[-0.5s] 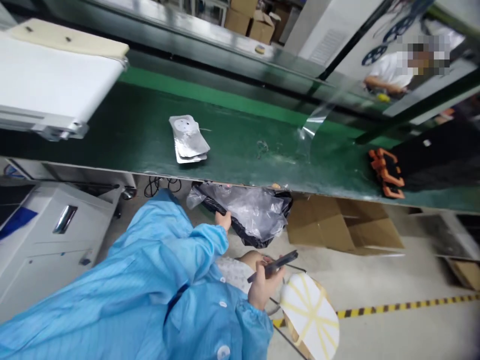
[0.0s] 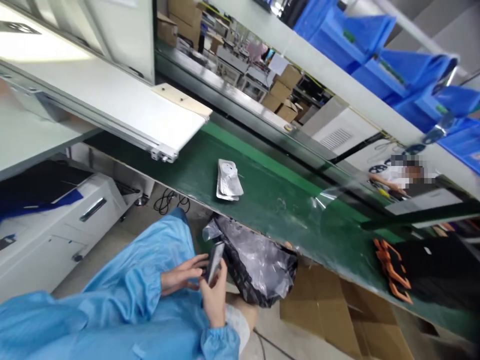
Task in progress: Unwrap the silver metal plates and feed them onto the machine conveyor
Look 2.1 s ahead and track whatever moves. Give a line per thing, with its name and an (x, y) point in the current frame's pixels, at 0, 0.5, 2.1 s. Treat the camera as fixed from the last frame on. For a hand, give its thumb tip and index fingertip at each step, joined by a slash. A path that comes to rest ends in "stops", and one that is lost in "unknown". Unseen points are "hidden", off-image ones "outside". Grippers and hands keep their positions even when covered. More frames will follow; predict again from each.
stack of silver metal plates: (215, 263) (178, 255) (127, 241)
left hand: (204, 271)/(208, 261) (185, 242)/(189, 241) (136, 221)/(146, 226)
right hand: (203, 278)/(219, 257) (187, 255)/(195, 247) (118, 95)/(119, 87)

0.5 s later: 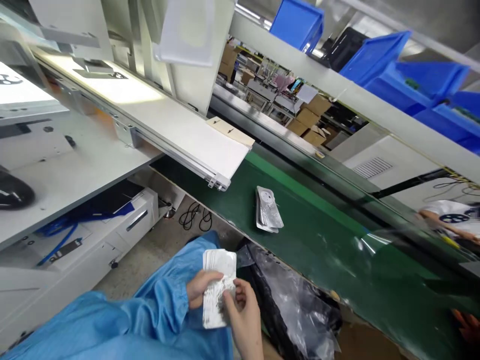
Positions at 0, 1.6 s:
stack of silver metal plates: (218, 288) (172, 263)
left hand: (226, 274)/(228, 272) (181, 243)/(189, 249)
right hand: (229, 290)/(234, 280) (196, 135)/(195, 128)

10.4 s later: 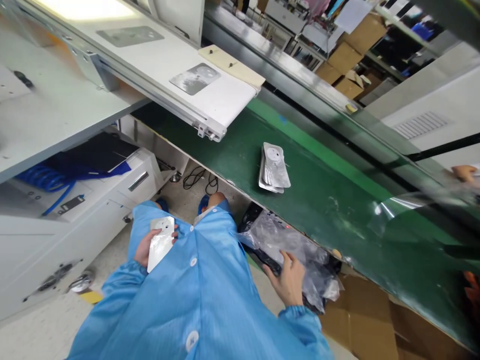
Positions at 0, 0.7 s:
right hand: (269, 264)/(276, 252) (284, 240)/(288, 244)

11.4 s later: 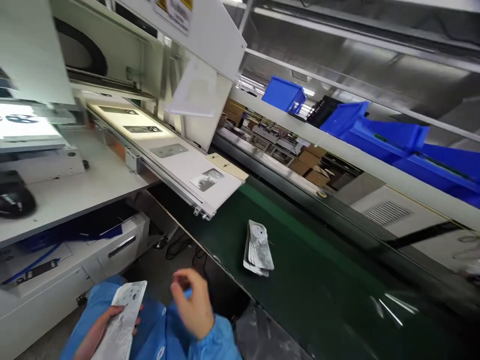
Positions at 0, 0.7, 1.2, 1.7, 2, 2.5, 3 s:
stack of silver metal plates: (122, 320) (224, 300) (148, 312) (110, 341) (110, 340) (111, 338) (112, 334)
silver metal plate: hidden hidden (251, 219) (236, 195) (225, 189) (221, 185) (219, 184)
left hand: (132, 301)/(140, 291) (230, 278)/(232, 272) (158, 282)/(170, 285) (120, 304)/(132, 302) (120, 303)/(132, 306) (122, 302)/(133, 300) (118, 303)/(132, 297)
right hand: (179, 283)/(177, 276) (229, 308)/(232, 300) (251, 228)/(249, 220) (239, 194)/(237, 193) (226, 189)/(227, 190) (219, 187)/(219, 186) (230, 184)/(229, 182)

